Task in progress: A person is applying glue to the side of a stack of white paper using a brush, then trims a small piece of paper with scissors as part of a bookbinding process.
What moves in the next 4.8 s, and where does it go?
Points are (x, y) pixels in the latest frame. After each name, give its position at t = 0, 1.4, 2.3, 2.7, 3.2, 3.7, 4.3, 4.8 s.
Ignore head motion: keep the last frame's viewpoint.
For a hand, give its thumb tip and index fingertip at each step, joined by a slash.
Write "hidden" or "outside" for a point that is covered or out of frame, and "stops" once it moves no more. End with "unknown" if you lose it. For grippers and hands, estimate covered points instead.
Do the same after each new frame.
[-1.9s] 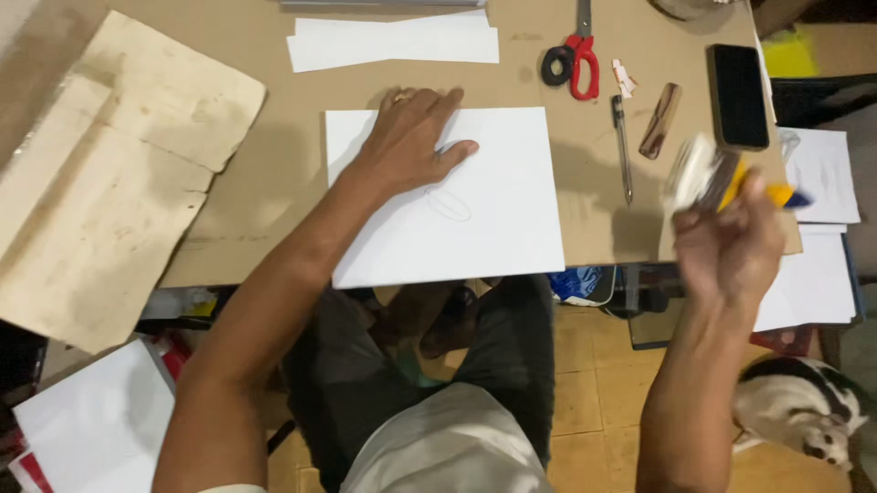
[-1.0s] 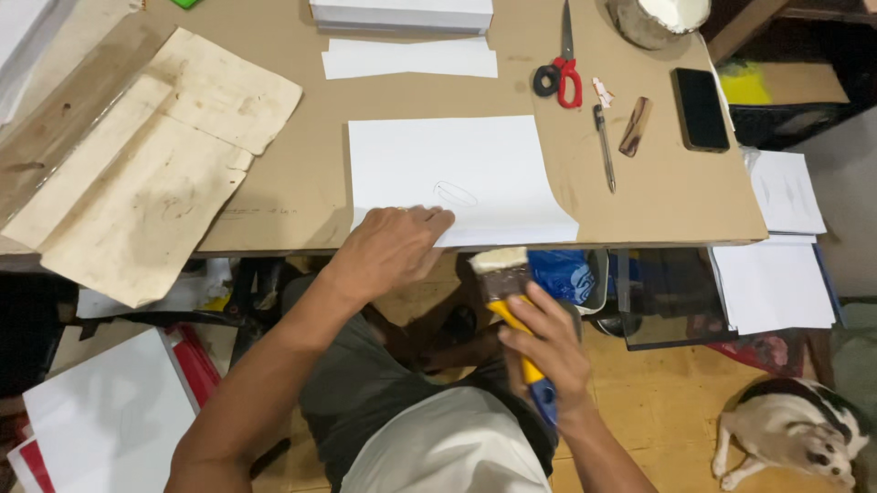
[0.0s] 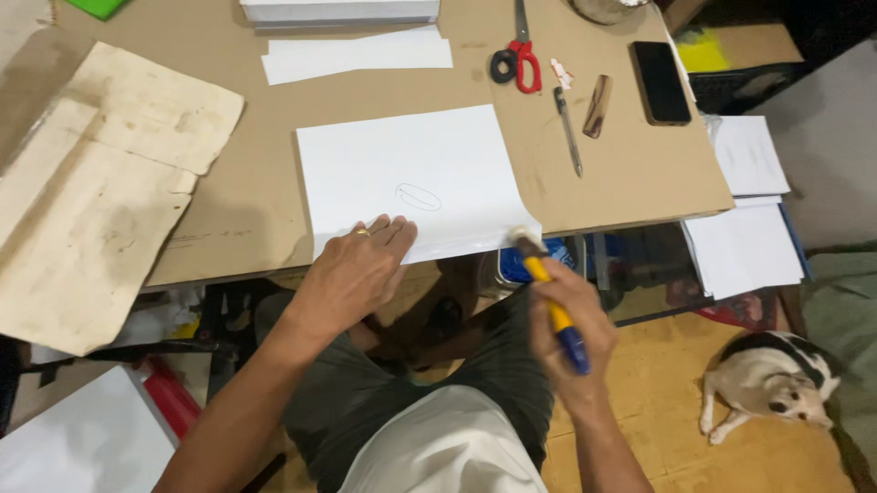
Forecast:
glue brush with yellow and blue handle: (551, 299) (500, 309) (392, 359) (485, 313) (503, 316) (504, 338) (565, 271) (618, 236)
left hand: (388, 256)/(401, 232) (354, 265)/(367, 242) (364, 267)/(366, 242) (362, 268)/(367, 243) (357, 268)/(367, 242) (340, 266)/(361, 237) (342, 267)/(344, 239) (325, 263)/(342, 232)
right hand: (536, 296)/(534, 286) (488, 307)/(486, 300) (385, 373)/(373, 357) (477, 317)/(472, 304) (489, 314)/(486, 304) (484, 346)/(487, 329) (540, 264)/(555, 259) (615, 232)/(619, 229)

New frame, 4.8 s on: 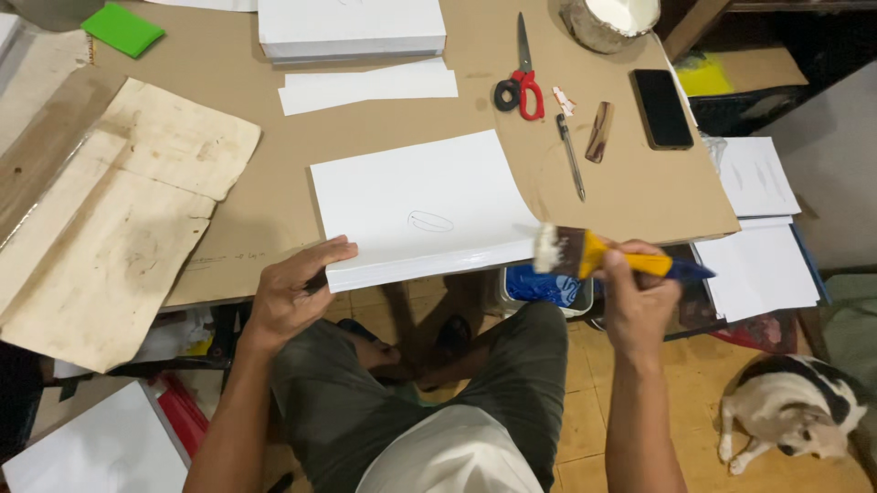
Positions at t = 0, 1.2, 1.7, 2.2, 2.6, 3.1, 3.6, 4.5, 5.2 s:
stack of white paper with oval scribble: (423, 211) (424, 206) (423, 202) (436, 206) (449, 210) (454, 211) (453, 208) (445, 208) (417, 209)
glue brush with yellow and blue handle: (617, 257) (681, 252) (637, 223) (560, 362) (413, 415) (378, 460) (460, 405) (552, 387) (607, 244)
left hand: (331, 283)/(347, 252) (342, 277)/(347, 253) (341, 272)/(344, 246) (359, 285)/(376, 258) (404, 290)/(411, 268) (410, 292)/(417, 270) (395, 285)/(413, 266) (371, 284)/(388, 257) (341, 277)/(341, 254)
right hand: (614, 254)/(618, 251) (699, 251)/(700, 240) (650, 214)/(646, 211) (542, 353)/(549, 343) (405, 407)/(401, 398) outside/(367, 466) (466, 436)/(446, 404) (545, 404)/(545, 382) (628, 232)/(620, 221)

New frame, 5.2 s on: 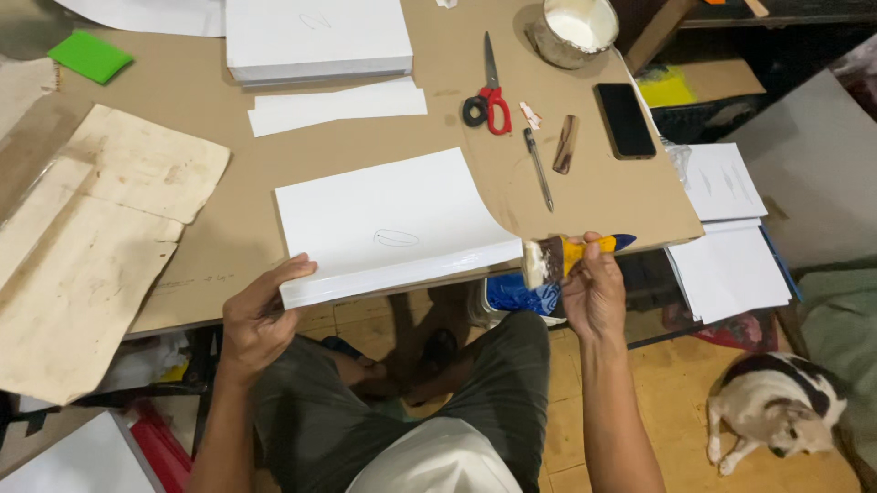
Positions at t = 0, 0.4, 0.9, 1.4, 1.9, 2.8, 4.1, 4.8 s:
stack of white paper with oval scribble: (389, 226) (390, 222) (389, 235) (392, 248) (384, 229) stops
glue brush with yellow and blue handle: (574, 255) (662, 155) (604, 74) (598, 89) stops
small white paper piece with red striped edge: hidden hidden hidden hidden hidden (481, 348) (522, 282) (499, 281)
left hand: (311, 298)/(310, 274) (315, 287)/(306, 260) (285, 288)/(296, 266) (271, 325)/(300, 282) (347, 310)/(349, 277) (475, 359)/(474, 357) (277, 254)/(294, 254) (273, 254)/(293, 258)
right hand: (594, 242)/(587, 231) (694, 154)/(677, 150) (625, 82)/(615, 78) (549, 116)/(552, 104) (534, 147)/(548, 133) (495, 349)/(487, 341) (527, 281)/(523, 282) (504, 283)/(501, 279)

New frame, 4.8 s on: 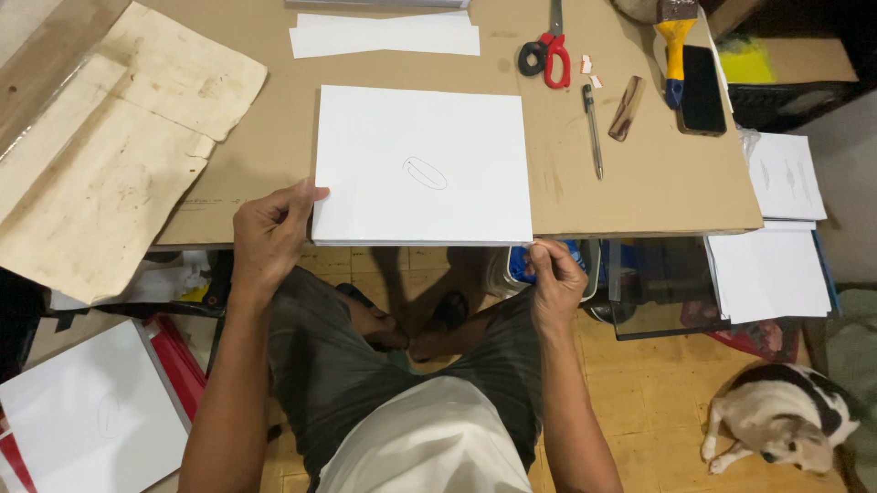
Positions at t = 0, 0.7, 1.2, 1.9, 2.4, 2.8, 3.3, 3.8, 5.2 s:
red and black scissors: (552, 41) (552, 41) (552, 41) (552, 41) (552, 41) (552, 41) (552, 44) (568, 57) (561, 371)
small white paper piece with red striped edge: (532, 245) (530, 242) (525, 247) (538, 264) (515, 287) (501, 281) (471, 246) (439, 224) (555, 298)
left hand: (307, 181)/(326, 189) (311, 183)/(326, 194) (315, 186)/(327, 194) (416, 244)/(415, 242) (509, 280)/(511, 292) (494, 282)/(500, 276) (467, 246)/(474, 247) (432, 219)/(442, 230) (556, 292)/(550, 301)
right hand: (537, 247)/(534, 243) (542, 245)/(533, 238) (530, 248)/(529, 244) (542, 268)/(541, 263) (532, 303)/(522, 290) (594, 207)/(593, 204) (567, 66)/(574, 93) (568, 54)/(573, 38) (561, 423)/(540, 405)

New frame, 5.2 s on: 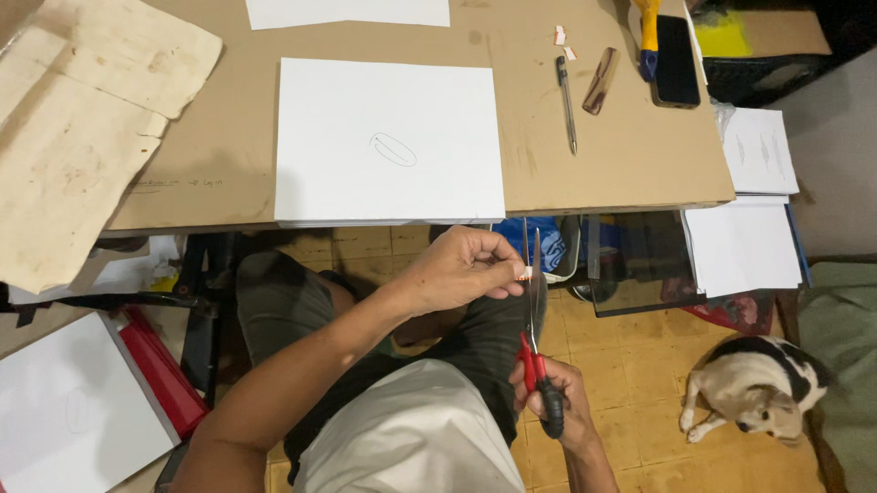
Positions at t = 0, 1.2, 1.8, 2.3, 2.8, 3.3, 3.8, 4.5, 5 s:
red and black scissors: (533, 348) (542, 345) (541, 345) (539, 347) (598, 188) (529, 94) (538, 68) stops
small white paper piece with red striped edge: (525, 274) (541, 270) (542, 274) (544, 275) (502, 262) (456, 268) (460, 256) (514, 234) (504, 221)
left hand: (525, 268)/(520, 278) (543, 265)/(536, 277) (543, 268)/(538, 279) (547, 268)/(542, 281) (498, 260)/(502, 259) (447, 263)/(456, 264) (450, 252)/(459, 254) (459, 275)/(466, 272) (432, 291)/(437, 287)
right hand: (532, 399)/(514, 382) (531, 391)/(518, 383) (538, 399)/(520, 385) (524, 392)/(519, 388) (568, 236)/(591, 241) (550, 125)/(550, 126) (506, 203)/(502, 195) (515, 238)/(509, 232) (503, 223)/(504, 213)

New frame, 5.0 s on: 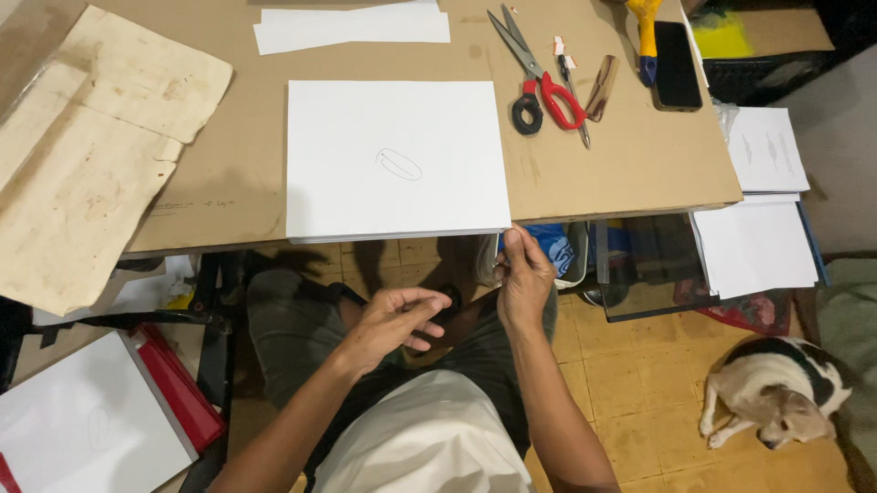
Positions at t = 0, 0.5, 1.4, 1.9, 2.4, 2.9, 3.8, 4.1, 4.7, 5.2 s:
small white paper piece with red edge: (569, 62) (569, 62) (569, 62) (569, 62) (569, 62) (569, 62) (569, 62) (570, 62) (453, 232) (388, 271)
left hand: (441, 302)/(446, 298) (433, 305)/(438, 301) (424, 307)/(430, 302) (421, 308)/(428, 301) (419, 309)/(426, 303) (410, 311)/(416, 297) (420, 291)/(432, 272) (428, 306)/(439, 287) (432, 286)/(440, 261) (400, 294)/(401, 273)
right hand: (509, 232)/(510, 223) (525, 232)/(529, 217) (511, 229)/(511, 226) (509, 234)/(509, 228) (507, 228)/(509, 222) (590, 137)/(586, 134) (609, 63)/(603, 72) (586, 64)/(582, 64) (465, 244)/(468, 227) (406, 279)/(408, 247)

